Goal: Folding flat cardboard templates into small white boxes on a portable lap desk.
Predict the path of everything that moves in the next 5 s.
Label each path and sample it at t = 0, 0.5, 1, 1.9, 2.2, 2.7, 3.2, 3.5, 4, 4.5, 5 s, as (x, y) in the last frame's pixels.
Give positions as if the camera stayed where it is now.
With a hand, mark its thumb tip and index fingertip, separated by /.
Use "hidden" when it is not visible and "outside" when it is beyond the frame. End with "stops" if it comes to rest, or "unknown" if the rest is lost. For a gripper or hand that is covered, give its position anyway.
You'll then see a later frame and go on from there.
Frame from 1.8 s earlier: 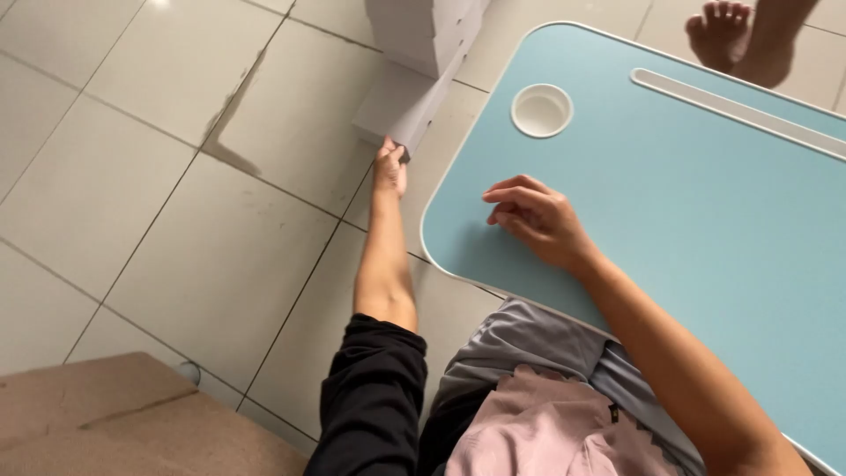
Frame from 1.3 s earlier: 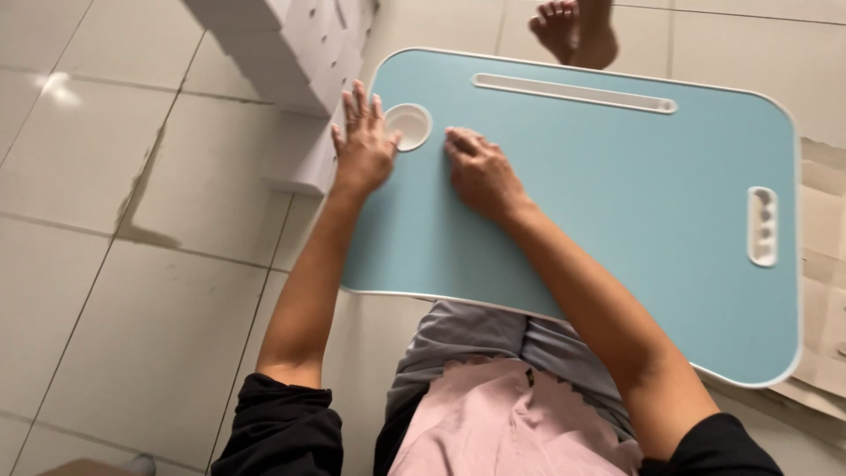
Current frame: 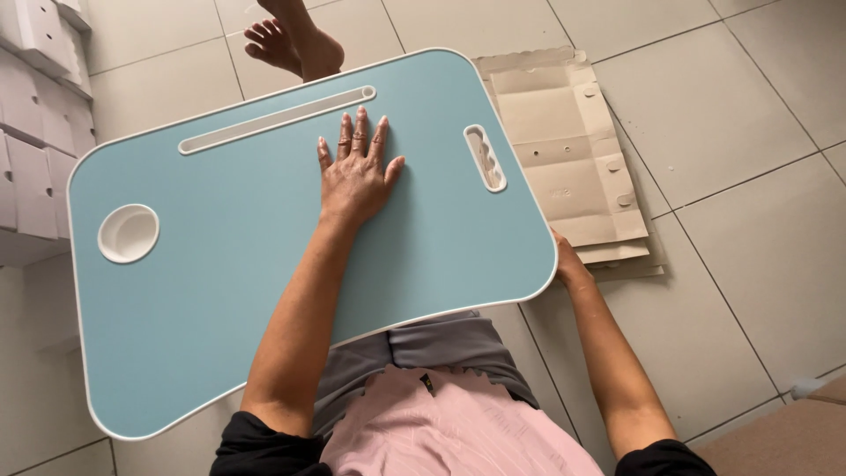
brown and white cardboard box template: (553, 151) (553, 151) (514, 148) (517, 174) (519, 131) (344, 198) (188, 268) (98, 311) (158, 299) (84, 348) (169, 294)
left hand: (401, 159)/(384, 122) (400, 162)/(384, 126) (395, 160)/(382, 125) (388, 163)/(379, 128) (382, 160)/(374, 124) (319, 154)/(280, 112) (224, 275)/(183, 228) (349, 403)/(324, 335) (284, 340)/(267, 303) (371, 344)/(369, 296) (348, 350)/(338, 297)
right hand: (526, 253)/(526, 229) (532, 251)/(528, 237) (575, 159)/(579, 168) (664, 114)/(654, 129) (705, 61)/(688, 86) (305, 266)/(311, 265) (370, 318)/(357, 292) (409, 307)/(387, 282) (375, 291)/(365, 262) (446, 258)/(448, 215) (406, 317)/(413, 250)

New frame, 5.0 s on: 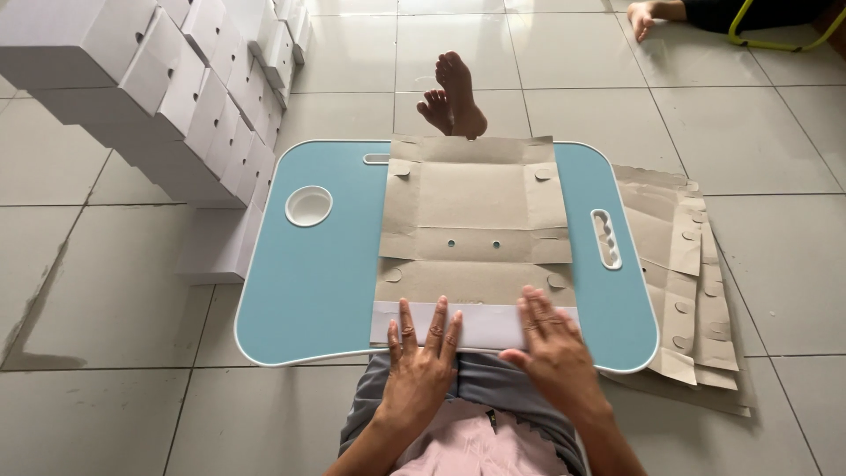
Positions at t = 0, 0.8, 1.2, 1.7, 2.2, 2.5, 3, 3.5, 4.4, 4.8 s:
brown and white cardboard box template: (473, 246) (475, 249) (472, 259) (470, 230) (475, 223) (475, 222) (473, 220) (477, 233) stops
left hand: (441, 368)/(457, 317) (401, 351)/(413, 311) (394, 343)/(394, 317) (420, 250)/(420, 204) (493, 256)/(493, 220) (492, 256)/(493, 220) (491, 254)/(492, 219) (484, 238)/(477, 204) (438, 204)/(418, 176) (441, 203)/(420, 177)
right hand: (505, 356)/(526, 301) (532, 363)/(541, 312) (581, 340)/(575, 319) (532, 217)/(553, 191) (502, 207)/(498, 192) (494, 167)/(497, 152) (490, 164)/(497, 154) (485, 188)/(497, 188) (441, 205)/(439, 186) (522, 195)/(539, 173)

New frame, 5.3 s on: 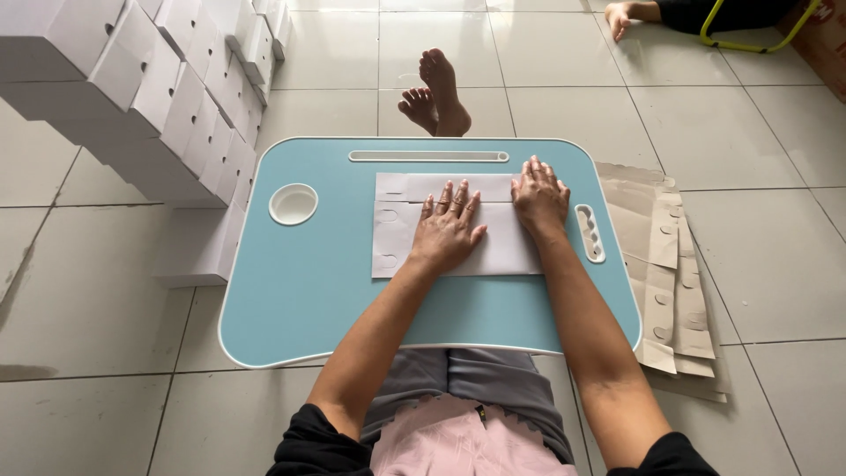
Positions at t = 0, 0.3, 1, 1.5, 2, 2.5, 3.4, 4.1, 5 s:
left hand: (484, 228)/(476, 196) (485, 229)/(476, 196) (483, 228)/(471, 194) (449, 206)/(434, 178) (449, 206)/(431, 178) (451, 209)/(435, 181) (443, 204)/(432, 179) (436, 199)/(422, 175) (436, 206)/(424, 179)
right hand: (514, 182)/(527, 165) (516, 175)/(519, 161) (500, 197)/(507, 181) (497, 196)/(501, 190) (499, 195)/(505, 181) (505, 194)/(513, 184) (511, 190)/(526, 170) (468, 197)/(472, 176) (501, 196)/(512, 173)

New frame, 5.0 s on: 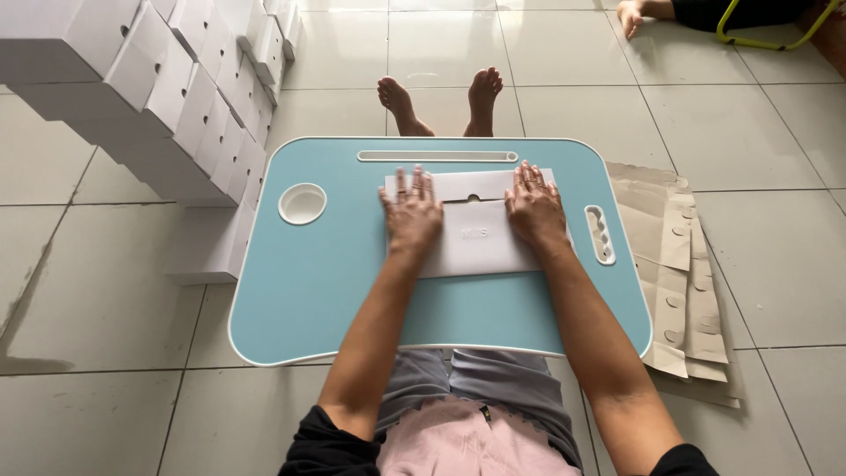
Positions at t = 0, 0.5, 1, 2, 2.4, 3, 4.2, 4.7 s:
brown and white cardboard box template: (476, 223) (475, 222) (478, 220) (474, 214) (476, 215) (476, 218) (474, 248) (471, 243)
left hand: (441, 203)/(429, 176) (430, 197)/(417, 172) (416, 189)/(400, 166) (422, 215)/(402, 183) (416, 221)/(398, 179) (433, 230)/(421, 185) (464, 362)/(455, 319) (427, 340)/(409, 299)
right hand: (506, 193)/(518, 170) (507, 192)/(518, 169) (443, 218)/(440, 194) (534, 187)/(534, 174) (528, 190)/(538, 189) (527, 190)/(540, 189) (512, 344)/(508, 330) (544, 325)/(553, 299)

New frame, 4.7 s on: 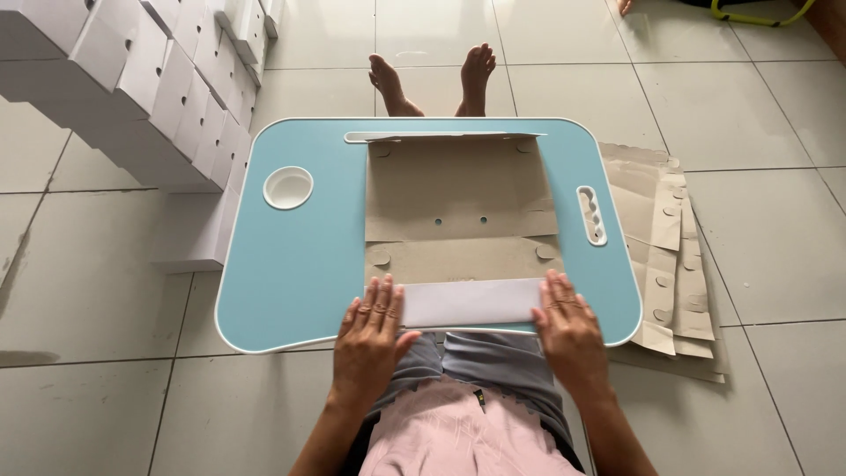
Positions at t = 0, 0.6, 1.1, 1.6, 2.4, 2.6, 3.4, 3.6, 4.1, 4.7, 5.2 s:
left hand: (418, 330)/(400, 288) (405, 328)/(359, 279) (380, 334)/(377, 298) (397, 329)/(397, 330) (438, 365)/(490, 331) (448, 372)/(501, 332) (445, 371)/(496, 330) (445, 375)/(497, 333) (356, 291)/(348, 273) (413, 291)/(425, 278) (417, 281)/(395, 233)
right hand: (536, 313)/(545, 287) (558, 321)/(569, 281) (571, 324)/(571, 326) (570, 333)/(560, 309) (510, 353)/(495, 328) (537, 365)/(500, 327) (528, 268)/(527, 238) (493, 285)/(493, 252) (491, 284)/(487, 254) stops

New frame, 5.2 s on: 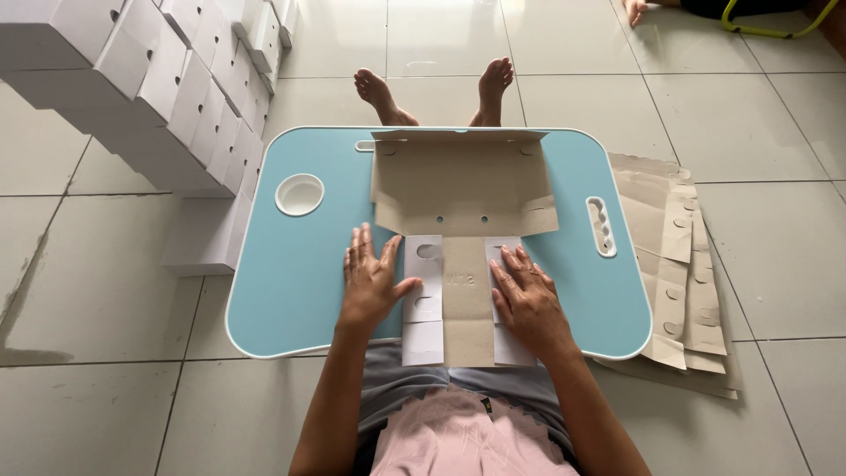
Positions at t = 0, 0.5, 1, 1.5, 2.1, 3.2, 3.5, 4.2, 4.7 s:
left hand: (420, 286)/(399, 239) (443, 276)/(437, 233) (446, 276)/(439, 233) (442, 288)/(441, 242) (391, 178)/(389, 160) (419, 188)/(396, 164) (423, 190)/(392, 146) (426, 179)/(421, 154) (429, 171)/(415, 144)
right hand: (494, 291)/(490, 263) (492, 290)/(514, 234) (477, 278)/(490, 217) (488, 187)/(486, 158) (476, 184)/(474, 162) (535, 158)/(530, 136) (476, 181)/(476, 166) (459, 170)/(476, 140) (452, 163)/(476, 138)

